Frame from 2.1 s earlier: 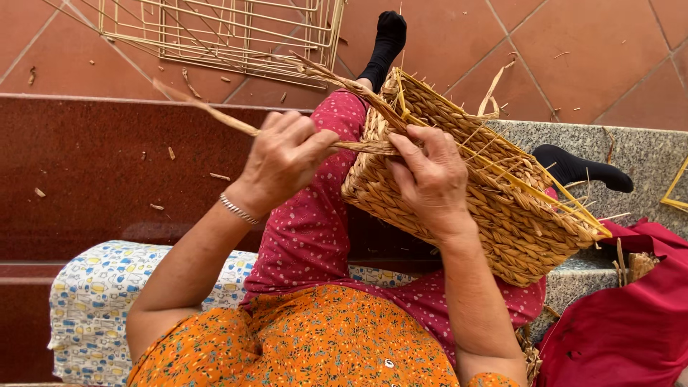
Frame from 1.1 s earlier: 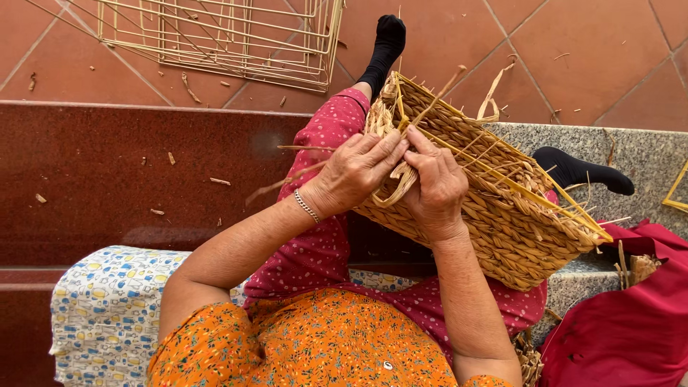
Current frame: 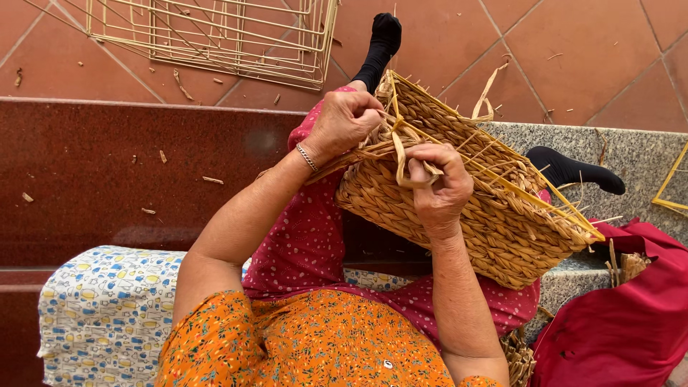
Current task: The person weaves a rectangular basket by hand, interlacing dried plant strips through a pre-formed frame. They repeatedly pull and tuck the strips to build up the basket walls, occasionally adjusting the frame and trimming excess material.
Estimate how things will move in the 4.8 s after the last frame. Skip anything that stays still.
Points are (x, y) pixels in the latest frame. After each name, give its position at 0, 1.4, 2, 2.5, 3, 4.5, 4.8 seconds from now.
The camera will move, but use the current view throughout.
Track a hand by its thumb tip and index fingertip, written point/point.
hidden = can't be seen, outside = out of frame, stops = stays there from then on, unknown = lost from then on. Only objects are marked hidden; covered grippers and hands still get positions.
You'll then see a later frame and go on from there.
rectangular woven basket: (469, 185) (466, 184) (465, 190) (467, 195) (452, 190) (410, 138) (418, 143)
tied bundle of dried plant strips: (517, 359) (517, 359) (517, 359) (517, 359) (517, 359) outside outside
dried plant strip: (406, 174) (408, 139) (426, 153) (428, 158) hidden hidden hidden
left hand: (376, 114)/(383, 115) (391, 129)/(394, 125) (378, 116)/(376, 115) (369, 108)/(363, 109) (382, 120)/(388, 97) (324, 37)/(319, 47) (327, 49)/(330, 49)
right hand: (413, 158)/(420, 155) (391, 141)/(398, 133) (439, 175)/(440, 170) (427, 185)/(428, 181) (392, 251)/(393, 246) (494, 366)/(497, 365) (481, 354)/(484, 357)

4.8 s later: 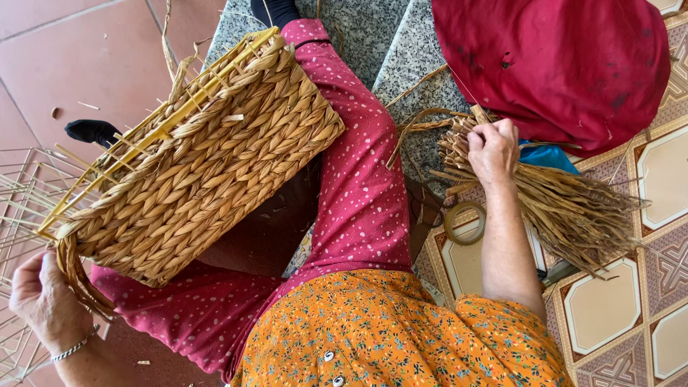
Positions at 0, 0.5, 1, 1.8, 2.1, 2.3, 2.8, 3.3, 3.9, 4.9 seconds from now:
tied bundle of dried plant strips: (533, 187) (531, 181) (491, 177) (491, 188) (499, 181) (499, 184) (482, 180) (460, 142) (431, 135) (431, 135)
long dried plant strip: hidden hidden hidden hidden hidden hidden (377, 164) (21, 355) outside (61, 366)
left hand: (49, 262)/(52, 258) (17, 271)/(2, 266) (215, 207)/(216, 203) (423, 176)/(417, 164) (454, 189)/(462, 161) (446, 189)/(455, 174) (282, 160)/(271, 155) outside outside (89, 266)/(84, 262)
right hand: (469, 136)/(474, 133) (483, 184)/(510, 143) (480, 166)/(480, 146) (478, 177)/(466, 161) (472, 172)/(460, 161) (475, 171)/(460, 164) (465, 152)/(472, 143) (459, 118)/(464, 96) (113, 266)/(96, 269) (62, 274)/(40, 260)

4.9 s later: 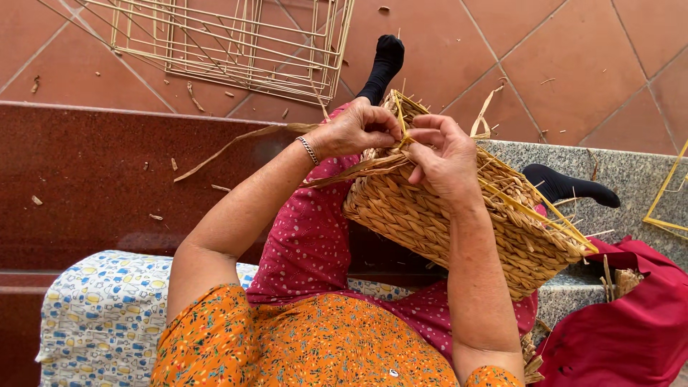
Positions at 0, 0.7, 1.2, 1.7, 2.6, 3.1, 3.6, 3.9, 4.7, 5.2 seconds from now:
rectangular woven basket: (464, 202) (467, 198) (464, 196) (465, 194) (464, 217) (460, 242) (454, 241) (451, 243) (463, 251) (453, 247)
long dried plant strip: (282, 128) (280, 119) (283, 128) (274, 146) (508, 365) outside outside outside outside outside
left hand: (394, 144)/(396, 138) (399, 146)/(401, 140) (383, 175)/(385, 149) (383, 135)/(384, 128) (399, 220)/(404, 172) (413, 267)/(426, 221) (516, 326)/(525, 321) (539, 344)/(570, 325) (507, 340)/(549, 330) (477, 339)/(494, 337)
right hand: (410, 145)/(415, 119) (409, 149)/(409, 130) (410, 145)/(413, 134) (396, 137)/(411, 136) (629, 298)/(663, 331) (577, 340)/(593, 336) (560, 355)/(577, 359) (567, 363)/(579, 366) (560, 379)/(580, 373) (571, 353)/(577, 360)

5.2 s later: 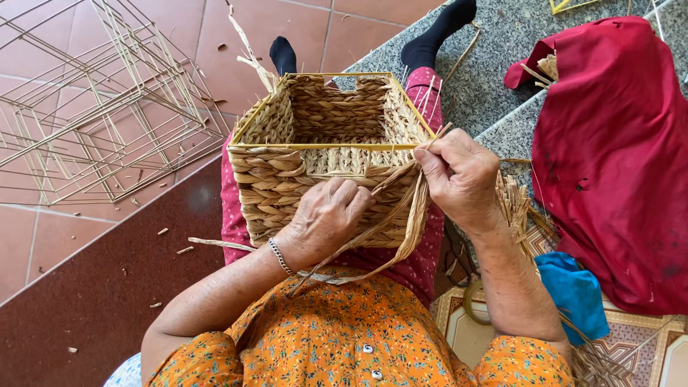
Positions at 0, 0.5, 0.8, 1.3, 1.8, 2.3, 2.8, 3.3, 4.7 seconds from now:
rectangular woven basket: (331, 161) (331, 163) (332, 164) (333, 158) (330, 161) (333, 160) (338, 160) (335, 159) (343, 149)
long dried plant strip: (398, 256) (369, 234) (371, 217) (335, 154) (298, 113) (304, 130) (304, 146) (304, 181) (300, 157)
left hand: (359, 207)/(364, 193) (393, 226)/(404, 190) (346, 191)/(351, 171) (322, 181)/(331, 141) (382, 146)/(381, 130) (385, 188)/(397, 173) (339, 159)/(332, 131) (313, 189)/(322, 170) (278, 167)/(259, 156)
right hand: (418, 148)/(425, 149) (412, 159)/(406, 151) (417, 187)/(403, 158) (406, 166)/(406, 155) (412, 170)/(403, 149) (404, 155)/(402, 147) (392, 169)/(400, 159) (404, 153)/(411, 157) (390, 167)/(395, 160)

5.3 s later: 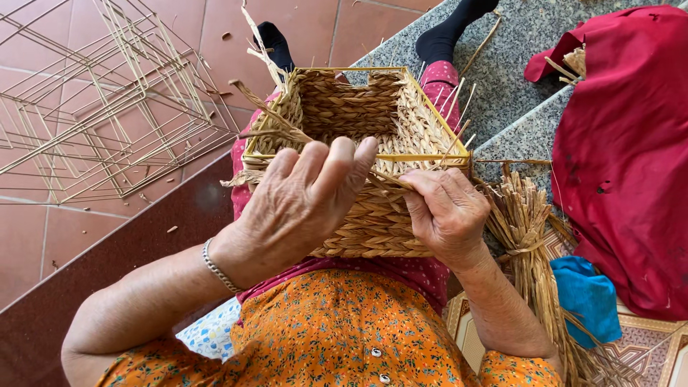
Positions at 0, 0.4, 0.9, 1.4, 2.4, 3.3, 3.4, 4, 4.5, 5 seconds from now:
long dried plant strip: (312, 181) (315, 199) (318, 221) stops
left hand: (342, 180)/(362, 134) (367, 195)/(389, 165) (368, 213)/(396, 186) (392, 149)/(404, 140) (385, 157)/(384, 151) (398, 193)/(406, 200) (403, 187)/(396, 199) (373, 194)/(370, 195) (366, 193)/(366, 197) (358, 200)/(360, 204)
right hand: (404, 185)/(406, 177) (409, 197)/(407, 188) (406, 200)/(404, 190) (400, 208)/(404, 202) (402, 201)/(422, 195) (379, 218)/(406, 191) (387, 220)/(413, 192) (430, 209)/(448, 171) (438, 209)/(438, 171) (433, 204)/(437, 174)

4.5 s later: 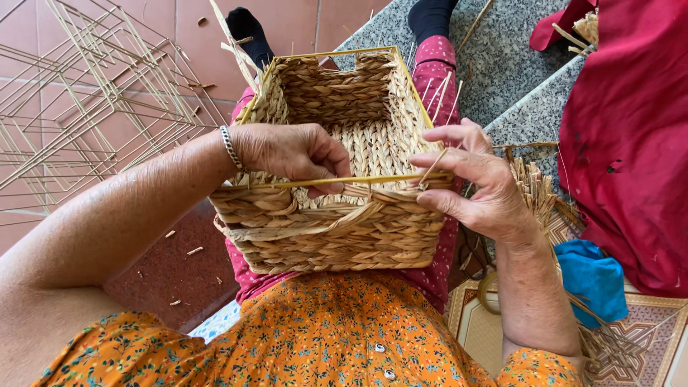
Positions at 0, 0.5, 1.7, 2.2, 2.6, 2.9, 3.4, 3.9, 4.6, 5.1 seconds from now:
rectangular woven basket: (335, 163) (333, 158) (314, 149) (328, 145) (336, 131) (340, 144) (329, 146) (325, 155) (322, 157) (307, 158)
long dried plant strip: (301, 230) (301, 230) (251, 227) (249, 197) hidden hidden hidden hidden hidden hidden
left hand: (342, 189)/(343, 192) (335, 197)/(338, 201) (337, 220)/(345, 183) (326, 196)/(325, 179) (331, 166)/(349, 138) (340, 160)/(341, 154) (357, 189)/(395, 158) (375, 183)/(415, 128) (352, 233)/(378, 195) (360, 200)/(361, 183)
right hand: (419, 204)/(417, 164) (414, 199)/(416, 167) (399, 188)/(399, 179) (397, 196)/(401, 190) (390, 197)/(391, 195) (383, 213)/(383, 208) (378, 225)/(374, 217) (417, 193)/(410, 183) (393, 209)/(401, 203) (425, 305)/(440, 301)

